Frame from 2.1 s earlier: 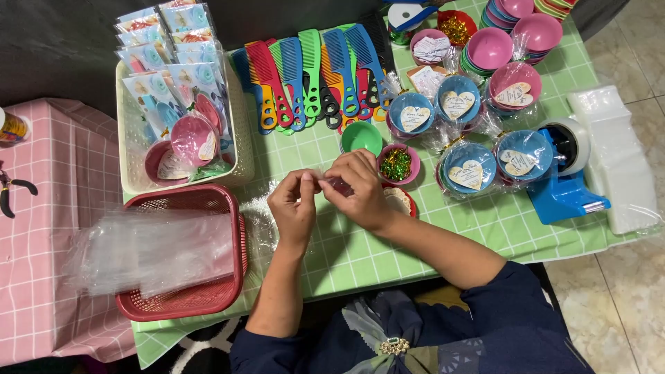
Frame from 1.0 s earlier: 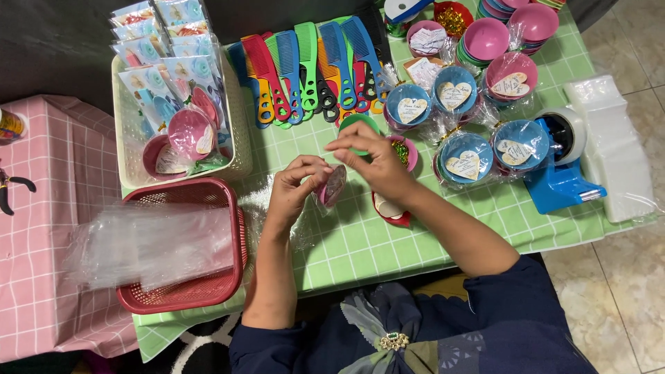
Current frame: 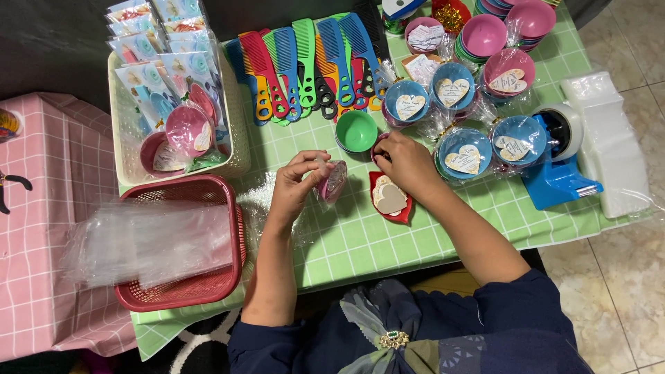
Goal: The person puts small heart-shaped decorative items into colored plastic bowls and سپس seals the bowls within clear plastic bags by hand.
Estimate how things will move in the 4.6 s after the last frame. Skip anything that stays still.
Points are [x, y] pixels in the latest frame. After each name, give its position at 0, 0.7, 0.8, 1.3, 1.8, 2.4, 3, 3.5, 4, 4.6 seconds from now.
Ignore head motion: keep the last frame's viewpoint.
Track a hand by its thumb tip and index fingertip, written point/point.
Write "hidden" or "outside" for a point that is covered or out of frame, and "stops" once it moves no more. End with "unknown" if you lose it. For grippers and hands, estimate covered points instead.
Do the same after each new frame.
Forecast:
pink bowl with heart tag in clear bag: [332, 182] [335, 185] [336, 185] [334, 186] [342, 185] [329, 170] [323, 164] [330, 172] [330, 175] [335, 190]
green metallic twist tie: hidden [381, 142] [378, 143] [338, 165] [334, 167] [332, 162] [333, 165] [334, 166] [328, 164] [322, 164]
left hand: [329, 172]/[334, 168] [334, 175]/[338, 171] [336, 176]/[340, 172] [330, 167]/[332, 165] [332, 173]/[335, 170] [324, 170]/[329, 162] [330, 169]/[333, 166] [327, 171]/[335, 166] [325, 167]/[327, 165] [318, 160]/[320, 164]
right hand: [378, 159]/[378, 155] [386, 139]/[382, 134] [382, 140]/[379, 136] [343, 173]/[342, 167] [336, 169]/[338, 165] [337, 165]/[338, 164] [337, 160]/[336, 160] [336, 159]/[334, 160] [333, 165]/[328, 161] [329, 169]/[324, 169]

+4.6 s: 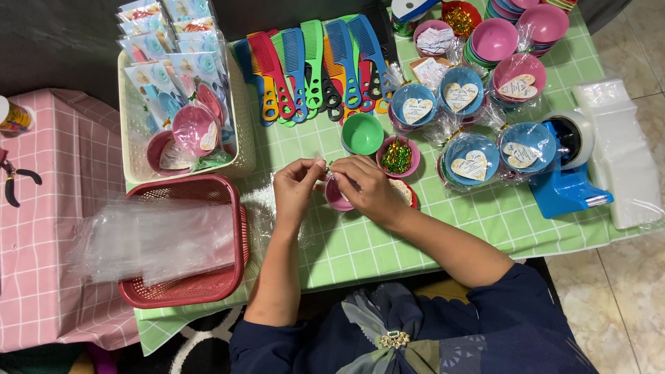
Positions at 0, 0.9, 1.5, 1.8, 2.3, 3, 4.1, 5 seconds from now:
pink bowl with heart tag in clear bag: [340, 193] [332, 181] [334, 179] [336, 179] [335, 179] [336, 178] [358, 142] [416, 95]
green metallic twist tie: [327, 166] [318, 164] [315, 164] [315, 163] [316, 162] [313, 163] hidden hidden
left hand: [323, 162]/[325, 166] [309, 161]/[307, 157] [305, 160]/[305, 157] [306, 158]/[307, 156] [314, 165]/[304, 156] [297, 160]/[300, 157] [268, 145]/[275, 143] [266, 152]/[264, 137]
right hand: [335, 172]/[329, 172] [326, 196]/[323, 175] [320, 223]/[324, 175] [321, 222]/[324, 176] [321, 222]/[324, 176] [323, 223]/[324, 175] [358, 169]/[358, 173] [402, 114]/[401, 117]

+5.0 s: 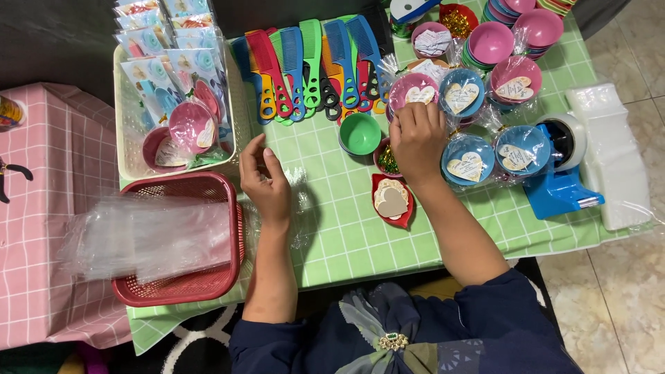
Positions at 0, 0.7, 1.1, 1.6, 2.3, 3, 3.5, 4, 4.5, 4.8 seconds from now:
green plastic bowl: [359, 134] [359, 134] [359, 134] [359, 134] [358, 134] [348, 146] [341, 157] [340, 163] [338, 167] [340, 170]
clear plastic bag: hidden hidden hidden hidden hidden [301, 202] [316, 210] [315, 204] [319, 201] [327, 197]
left hand: [265, 149]/[263, 135] [141, 255]/[136, 254] [165, 258]/[138, 265] [148, 265]/[143, 273] [292, 213]/[296, 206] [324, 170]/[324, 167] [312, 166]/[309, 165] [320, 167]/[312, 161] [331, 183]/[322, 169] [333, 181]/[337, 168]
right hand: [400, 114]/[399, 117] [388, 120]/[391, 115] [369, 139]/[370, 132] [367, 134]/[383, 125] [373, 124]/[379, 129] [366, 136]/[370, 137] [359, 143]/[363, 150] [355, 149]/[361, 154] [350, 154]/[356, 158] [351, 150]/[347, 148]

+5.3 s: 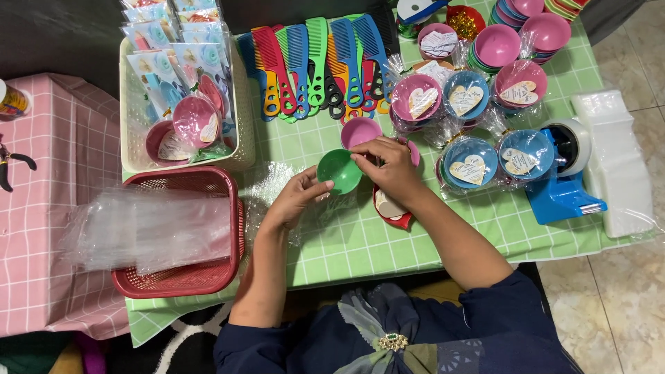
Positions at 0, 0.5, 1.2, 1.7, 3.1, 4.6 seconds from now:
heart-shaped paper tag: [390, 207] [388, 202] [391, 202] [394, 186] [329, 157] [341, 165]
left hand: [335, 185]/[337, 163] [328, 182]/[329, 160] [329, 184]/[329, 161] [328, 188]/[328, 162] [328, 166]/[331, 159] [325, 169]/[332, 157]
right hand: [354, 154]/[348, 151] [395, 211]/[388, 198] [393, 221]/[388, 203] [409, 183]/[390, 169] [340, 154]/[334, 135] [344, 154]/[346, 143]

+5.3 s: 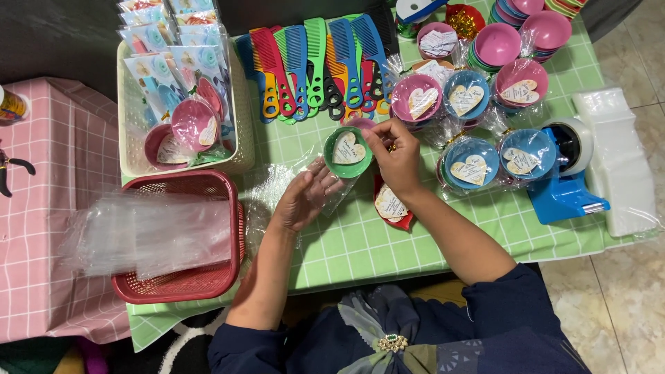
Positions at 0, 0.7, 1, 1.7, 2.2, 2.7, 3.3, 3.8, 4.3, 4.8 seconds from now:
green plastic bowl: [348, 153] [348, 155] [337, 162] [329, 173] [332, 200] [331, 184] [349, 185] stops
clear plastic bag: [338, 169] [339, 169] [338, 165] [333, 168] [332, 191] [331, 176] [345, 179] stops
heart-shaped paper tag: [348, 151] [349, 153] [339, 159] [330, 169] [333, 193] [331, 177] [347, 179] [363, 181] [363, 185] [360, 186]
left hand: [309, 173]/[331, 155] [325, 173]/[323, 148] [318, 168]/[321, 148] [316, 169]/[322, 146] [328, 176]/[335, 165] [303, 162]/[305, 161] [325, 176]/[321, 173] [333, 162]/[330, 158] [335, 157]/[335, 154] [336, 165]/[336, 153]
right hand: [363, 130]/[368, 134] [356, 137]/[362, 135] [357, 137]/[361, 138] [351, 155]/[350, 134] [344, 174]/[331, 160] [352, 148]/[349, 145] [342, 172]/[350, 165] [352, 160]/[353, 144] [348, 160]/[346, 139] [346, 163]/[344, 139]

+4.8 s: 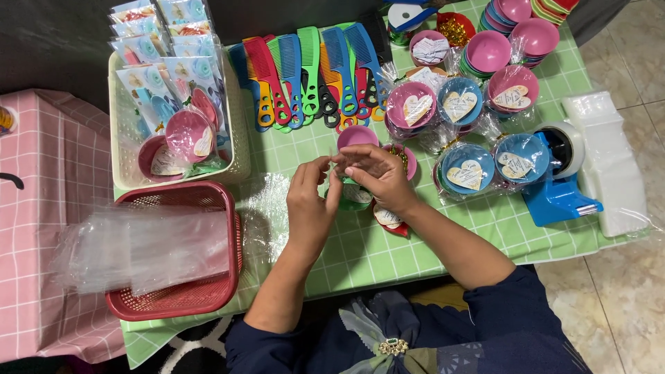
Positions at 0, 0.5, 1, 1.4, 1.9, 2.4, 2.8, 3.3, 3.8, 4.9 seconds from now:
green plastic bowl: [350, 193] [350, 196] [337, 190] [344, 187] [344, 184] [346, 191] [349, 188] stops
heart-shaped paper tag: [357, 194] [358, 196] [345, 188] [352, 187] [352, 184] [353, 194] [356, 192] [357, 186] hidden hidden
left hand: [332, 174]/[332, 161] [330, 173]/[326, 164] [313, 159]/[315, 157] [340, 168]/[345, 163] [322, 160]/[322, 156] [323, 161]/[321, 161] [329, 166]/[328, 159] [338, 170]/[331, 157] [336, 168]/[333, 166] [339, 172]/[334, 166]
right hand: [343, 171]/[340, 147] [342, 170]/[339, 150] [343, 165]/[342, 158] [364, 141]/[361, 142] [350, 151]/[351, 148] [345, 167]/[344, 146] [343, 165]/[338, 149] [347, 163]/[342, 147] [345, 165]/[343, 137] [344, 165]/[338, 160]

